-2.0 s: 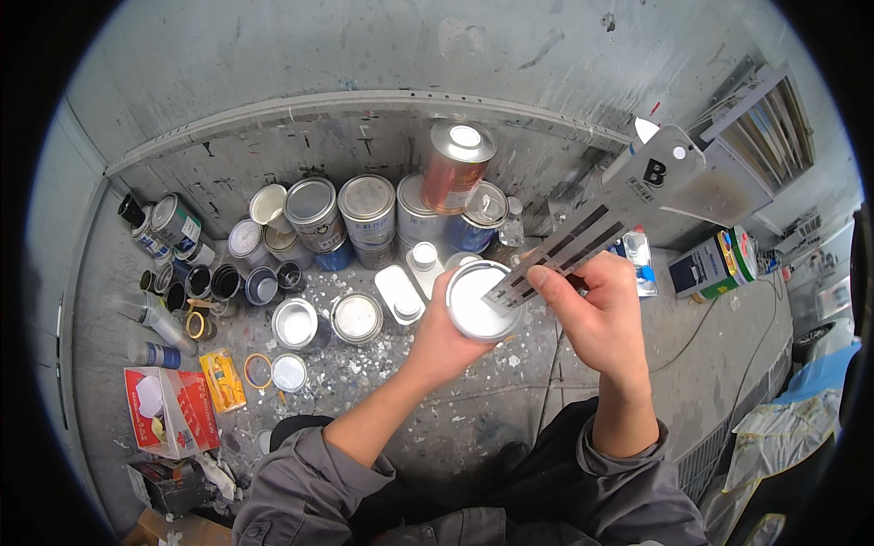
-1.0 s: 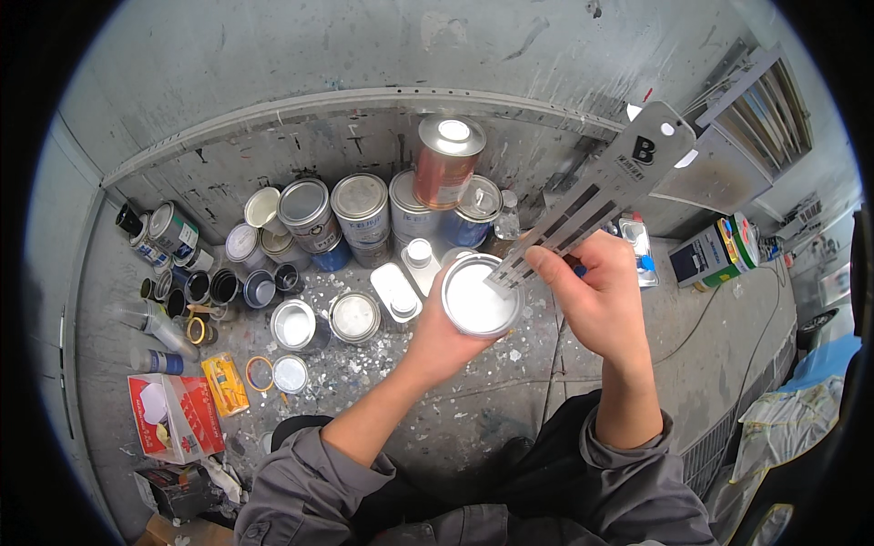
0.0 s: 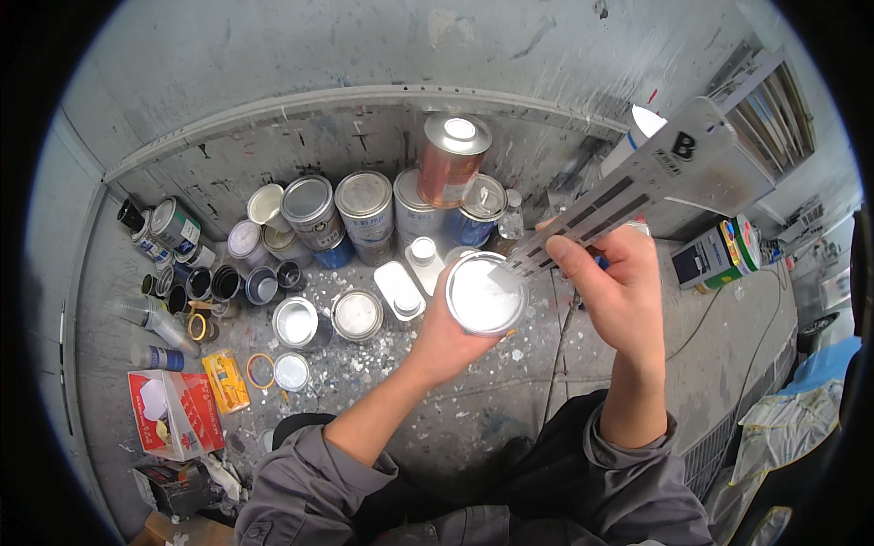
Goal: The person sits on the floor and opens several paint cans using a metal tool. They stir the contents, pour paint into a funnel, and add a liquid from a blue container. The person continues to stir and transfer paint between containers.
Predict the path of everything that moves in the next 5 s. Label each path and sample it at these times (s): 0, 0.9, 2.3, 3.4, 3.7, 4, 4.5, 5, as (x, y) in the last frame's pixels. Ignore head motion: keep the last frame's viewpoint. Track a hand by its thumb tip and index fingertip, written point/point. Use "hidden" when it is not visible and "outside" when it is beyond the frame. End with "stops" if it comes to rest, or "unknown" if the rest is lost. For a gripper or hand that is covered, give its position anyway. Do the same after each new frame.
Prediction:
slotted grey paint mixing stick: (608, 202) (612, 204) (578, 201) (606, 198) (587, 193) (579, 206) (582, 196) (611, 197)
left hand: (510, 329)/(473, 258) (508, 319)/(465, 255) (510, 308)/(477, 255) stops
right hand: (552, 245)/(545, 228) (556, 238)/(547, 221) (527, 254)/(522, 242) (549, 235)/(542, 219) (532, 239)/(529, 227) (528, 250)/(524, 238) (529, 245)/(527, 233) (555, 227)/(548, 213)

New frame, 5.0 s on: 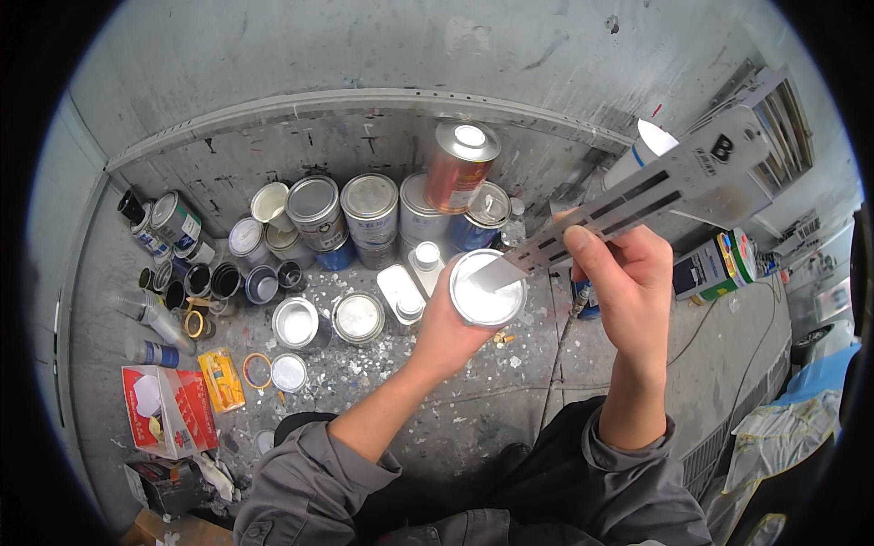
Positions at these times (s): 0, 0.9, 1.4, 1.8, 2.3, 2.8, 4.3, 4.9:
slotted grey paint mixing stick: (620, 207) (610, 199) (611, 208) (590, 202) (621, 202) (598, 206) (605, 200) (585, 203)
right hand: (567, 235)/(559, 221) (557, 238)/(550, 225) (563, 241)/(553, 228) (540, 246)/(535, 234) (570, 231)/(561, 219) (548, 248)/(542, 236) (554, 241)/(548, 232) (535, 253)/(531, 241)

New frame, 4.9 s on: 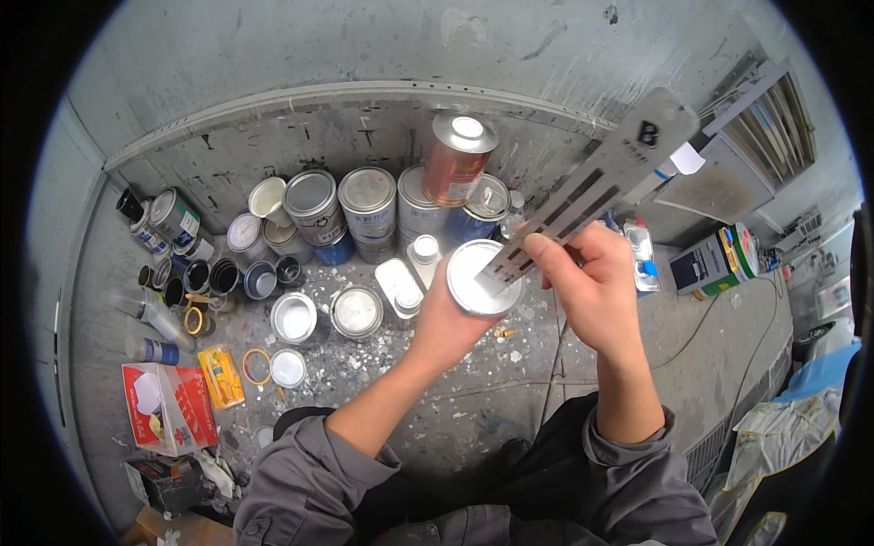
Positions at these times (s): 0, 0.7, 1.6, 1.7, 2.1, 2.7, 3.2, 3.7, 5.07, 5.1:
slotted grey paint mixing stick: (584, 194) (587, 198) (615, 186) (598, 186) (618, 194) (596, 197) (578, 204) (587, 176) (585, 192) (584, 193)
right hand: (533, 245)/(529, 233) (536, 246)/(534, 236) (563, 219)/(554, 206) (547, 225)/(541, 214) (562, 230)/(553, 216) (536, 245)/(531, 230) (521, 253)/(519, 243) (538, 218)/(532, 208) (533, 237)/(530, 228) (533, 236)/(529, 227)

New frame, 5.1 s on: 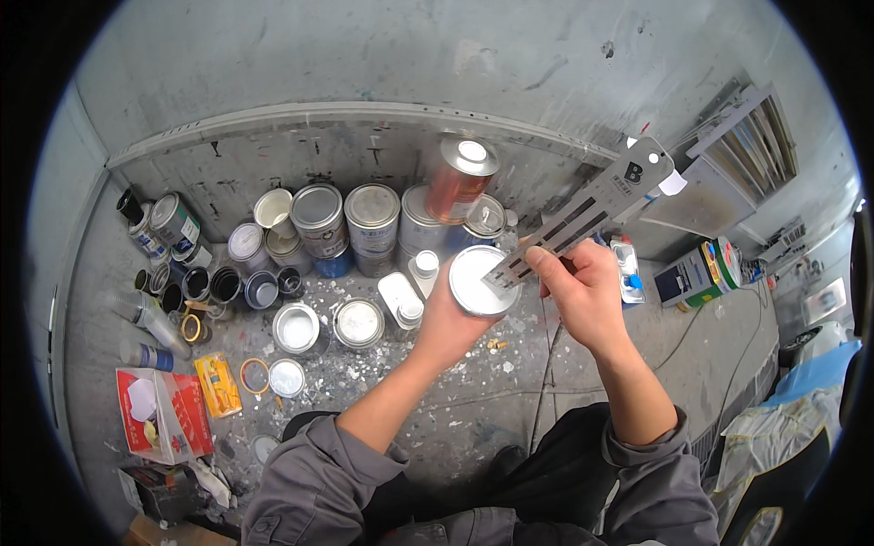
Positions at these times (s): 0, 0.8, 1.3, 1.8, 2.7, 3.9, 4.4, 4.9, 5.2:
slotted grey paint mixing stick: (579, 214) (605, 195) (593, 206) (581, 219) (599, 189) (569, 226) (600, 205) (603, 207) (593, 211)
right hand: (535, 252)/(531, 245) (557, 225)/(549, 217) (545, 240)/(541, 232) (532, 255)/(528, 245) (552, 225)/(547, 219) (523, 274)/(514, 260) (558, 245)/(548, 239) (558, 240)/(554, 248) (548, 246)/(550, 261)

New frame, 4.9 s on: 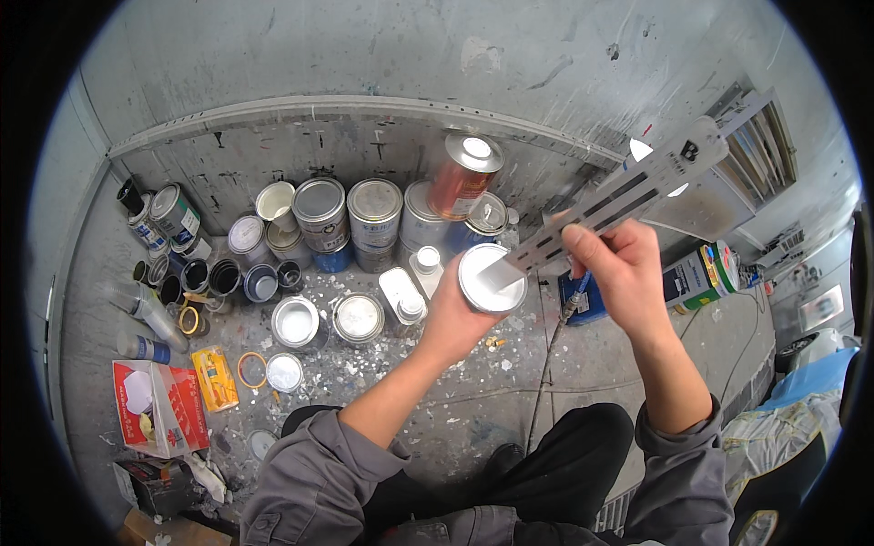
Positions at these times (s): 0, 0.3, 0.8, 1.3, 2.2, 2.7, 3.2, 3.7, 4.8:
slotted grey paint mixing stick: (608, 205) (597, 209) (602, 198) (608, 192) (593, 218) (596, 216) (601, 205) (607, 196) (615, 226)
right hand: (564, 236)/(559, 244) (553, 243)/(555, 257) (563, 230)/(559, 230) (567, 223)/(564, 226) (550, 249)/(546, 253) (549, 249)/(549, 251) (561, 235)/(558, 242) (566, 225)/(561, 228) (606, 224)/(596, 235)

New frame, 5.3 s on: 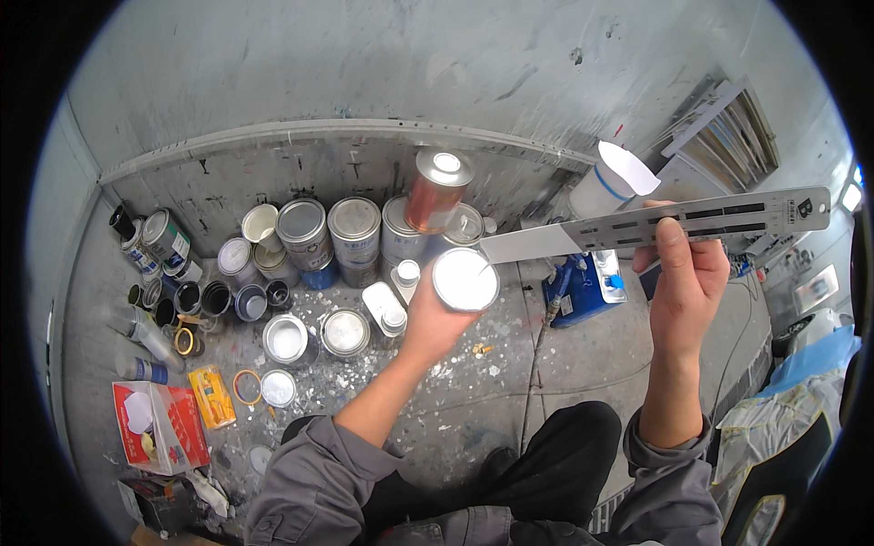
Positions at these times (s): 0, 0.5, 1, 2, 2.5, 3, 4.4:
clear mixing cup of white paint: (464, 281) (475, 280) (514, 242) (593, 132) (594, 126) (597, 120) (636, 115)
slotted grey paint mixing stick: (660, 227) (695, 223) (693, 231) (744, 209) (739, 209) (731, 205) (723, 203)
left hand: (487, 309)/(451, 258) (498, 308)/(461, 258) (539, 274)/(509, 221) (599, 155)/(583, 112) (595, 146)/(584, 98) (594, 140)/(589, 89) (628, 121)/(657, 114)
right hand: (667, 223)/(651, 203) (713, 227)/(695, 205) (691, 230)/(679, 216) (735, 191)/(726, 178) (731, 193)/(723, 183) (718, 191)/(712, 184) (709, 189)/(704, 182)

